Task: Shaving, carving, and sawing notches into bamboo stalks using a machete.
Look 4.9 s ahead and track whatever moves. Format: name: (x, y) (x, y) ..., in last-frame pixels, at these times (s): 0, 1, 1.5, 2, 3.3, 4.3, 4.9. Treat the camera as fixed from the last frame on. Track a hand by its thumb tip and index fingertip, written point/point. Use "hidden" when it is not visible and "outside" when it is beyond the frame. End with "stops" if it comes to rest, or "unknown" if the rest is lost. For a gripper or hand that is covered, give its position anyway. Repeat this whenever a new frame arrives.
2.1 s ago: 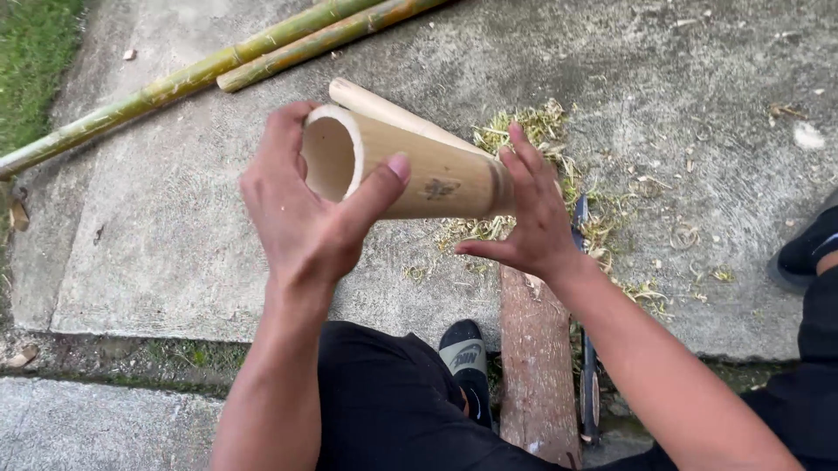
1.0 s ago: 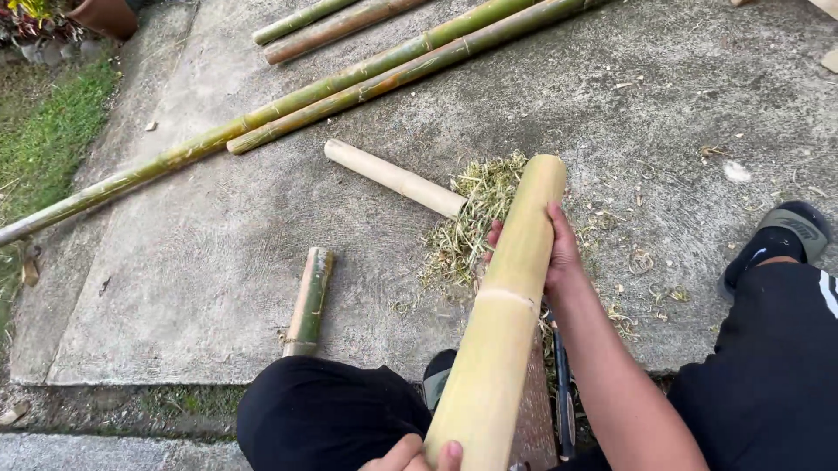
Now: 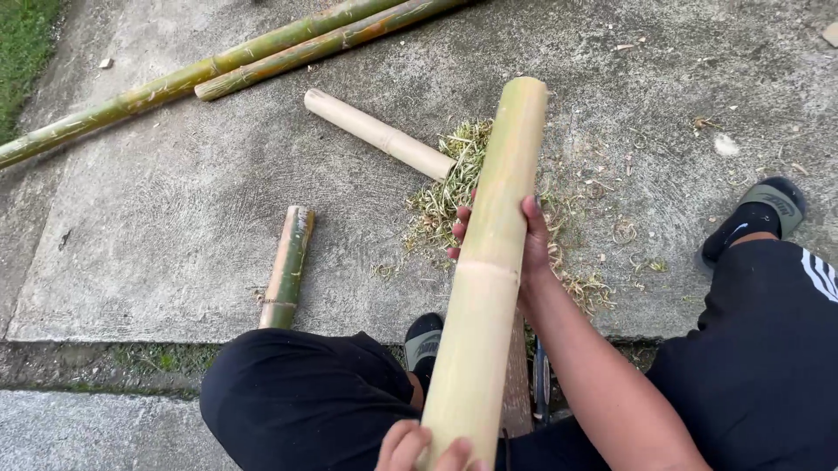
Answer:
thick peeled pale bamboo tube: (487, 272) (739, 146) (614, 205) (772, 185) (468, 190) (486, 161) (473, 217)
left hand: (476, 459)/(465, 443) (538, 67)/(550, 76) outside/(361, 10) (522, 187)/(545, 194) outside (524, 187)/(485, 164) (308, 34)/(318, 48)
right hand: (545, 195)/(481, 196) (597, 202)/(508, 215) (525, 289)/(500, 265) (592, 242)/(516, 268) (532, 366)/(487, 328) (505, 300)/(531, 259) (573, 361)/(501, 337)

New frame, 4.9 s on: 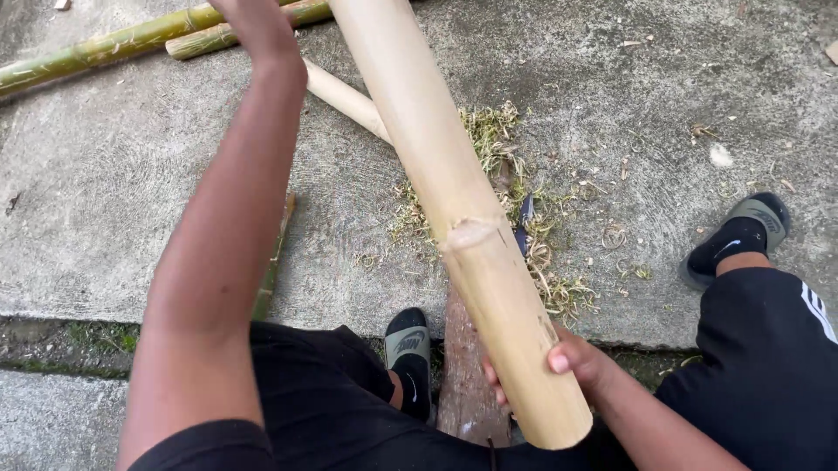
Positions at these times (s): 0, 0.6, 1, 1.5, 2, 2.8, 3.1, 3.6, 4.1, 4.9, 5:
thick peeled pale bamboo tube: (461, 209) (460, 128) (455, 117) (361, 60) (337, 104) (333, 122) stops
short green bamboo tube: (272, 268) (272, 268) (272, 268) (272, 268) (272, 257) (282, 190) (273, 93) (413, 100) (489, 149) (486, 165) (484, 176)
black-handled machete: (524, 229) (524, 229) (524, 229) (524, 229) (524, 229) (524, 229) (524, 229) (524, 229) (524, 229) (541, 296) (532, 297)
left hand: outside/(296, 11) (469, 95)/(433, 83) (467, 41)/(430, 30) (289, 257)/(267, 233) (268, 320)/(224, 309) (290, 264)/(295, 254) (162, 41)/(258, 62) (292, 10)/(351, 106) (474, 98)/(437, 20) (504, 106)/(476, 58) (505, 123)/(483, 72)
right hand: (551, 360)/(478, 332) (469, 302)/(495, 245) (460, 219)/(482, 174) (400, 142)/(427, 112) (384, 158)/(405, 132) (399, 192)/(412, 172) (309, 209)/(237, 50) (332, 43)/outside (458, 114)/(498, 40) (515, 345)/(551, 331) (516, 340)/(544, 334)

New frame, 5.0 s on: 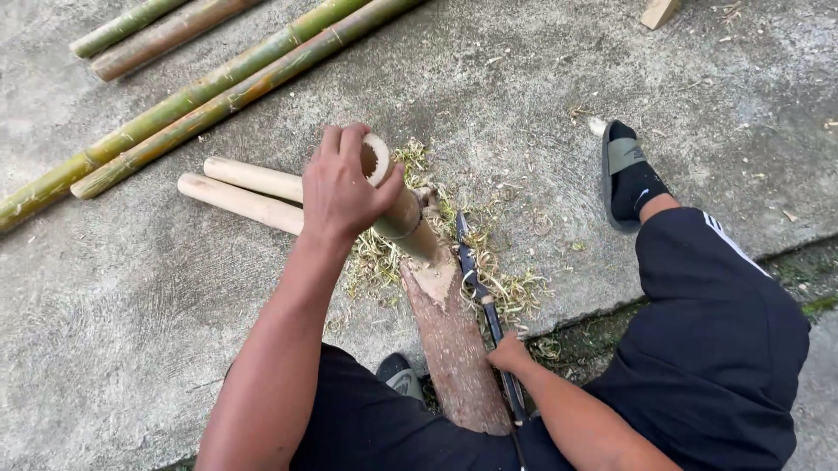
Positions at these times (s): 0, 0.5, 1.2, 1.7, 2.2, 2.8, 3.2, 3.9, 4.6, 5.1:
short green bamboo tube: (399, 213) (384, 203) (375, 219) (380, 234) (381, 225) (369, 211) (363, 211) (361, 218) (364, 215) (351, 221)
black-handled machete: (488, 307) (488, 249) (456, 156) (451, 266) (454, 280) (449, 270) (450, 264) (450, 264) (448, 279) (481, 158)
left hand: (395, 164)/(362, 128) (365, 134)/(343, 120) (345, 133)/(334, 116) (343, 151)/(330, 141) (351, 138)/(325, 129) (324, 148)/(316, 135) (315, 154)/(282, 129) (320, 157)/(301, 134) (326, 147)/(315, 143) (289, 152)/(252, 134)
right hand: (489, 354)/(512, 339) (475, 281)/(484, 287) (470, 301)/(471, 265) (470, 321)/(485, 336) (467, 328)/(482, 347) (479, 307)/(488, 342) (472, 298)/(485, 330) (473, 305)/(482, 327) (458, 285)/(468, 322) (484, 241)/(462, 257)

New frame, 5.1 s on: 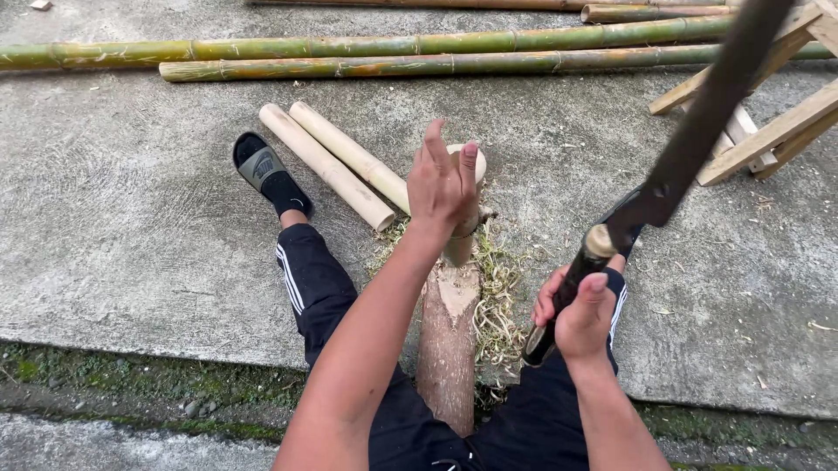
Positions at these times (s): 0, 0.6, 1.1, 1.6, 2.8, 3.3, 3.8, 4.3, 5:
short green bamboo tube: (463, 220) (466, 223) (469, 214) (471, 218) (468, 223) (468, 218) (482, 214) (486, 240) (486, 229)
black-handled machete: (628, 216) (527, 255) (499, 289) (500, 294) (666, 283) (676, 236) (510, 304) (518, 336) (511, 326)
left hand: (471, 144)/(441, 118) (480, 146)/(461, 151) (489, 148)/(469, 152) (483, 146)/(468, 154) (476, 156)/(471, 148) (473, 159)/(468, 147) (524, 192)/(487, 157) (515, 225)/(494, 185) (511, 187)/(502, 182)
right hand: (594, 279)/(548, 288) (534, 292)/(512, 325) (504, 305)/(495, 352) (503, 309)/(497, 352) (624, 324)/(562, 321) (683, 304)/(598, 318) (516, 315)/(506, 358) (524, 349)/(520, 382) (517, 333)/(513, 382)

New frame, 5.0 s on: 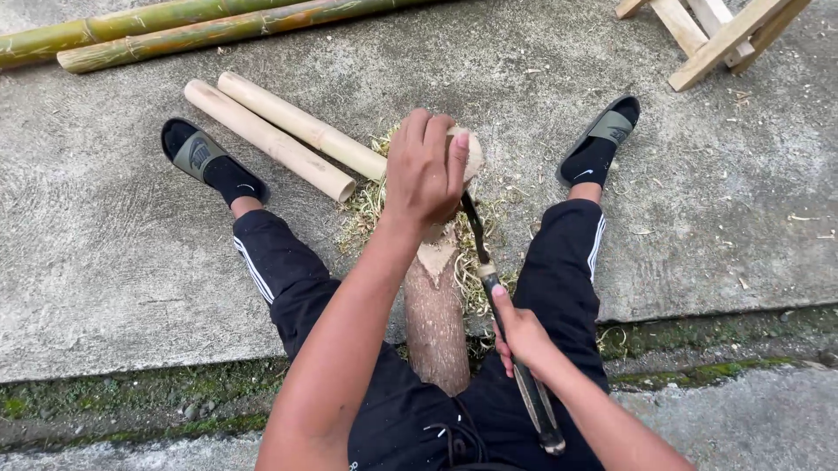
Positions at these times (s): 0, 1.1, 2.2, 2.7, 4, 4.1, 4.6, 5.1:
short green bamboo tube: (445, 190) (447, 188) (436, 193) (432, 178) (429, 186) (427, 186) (431, 177) (434, 196)
black-handled machete: (491, 281) (500, 270) (487, 273) (702, 222) (718, 229) (708, 224) (480, 254) (527, 182)
left hand: (465, 137)/(456, 131) (444, 144)/(445, 121) (431, 137)/(427, 114) (423, 127)/(421, 103) (418, 118)/(391, 84) (423, 117)/(391, 80) (423, 107)/(411, 89) (437, 130)/(424, 111)
right hand: (498, 288)/(499, 338) (509, 277)/(511, 324) (491, 270)/(501, 320) (783, 220)/(685, 206) (801, 260)/(656, 245) (801, 261)/(646, 234) (485, 259)/(491, 304) (547, 212)/(515, 253)

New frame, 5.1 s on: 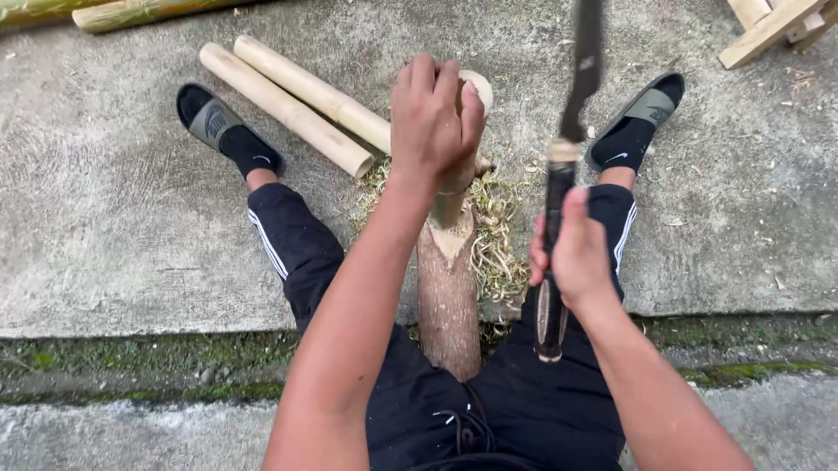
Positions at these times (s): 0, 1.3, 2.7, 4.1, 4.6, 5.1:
short green bamboo tube: (458, 164) (451, 147) (452, 136) (439, 151) (453, 157) (442, 153)
black-handled machete: (564, 157) (729, 214) (503, 229) (615, 161) (490, 244) (621, 176)
left hand: (469, 88)/(457, 65) (457, 47)/(433, 5) (475, 53)/(453, 22) (435, 58)/(426, 39) (465, 48)/(445, 24) (446, 53)/(434, 34)
right hand: (583, 192)/(540, 234) (831, 262)/(666, 226) (509, 250)/(510, 301) (644, 212)/(566, 239) (486, 251)/(490, 303) (625, 242)/(552, 250)

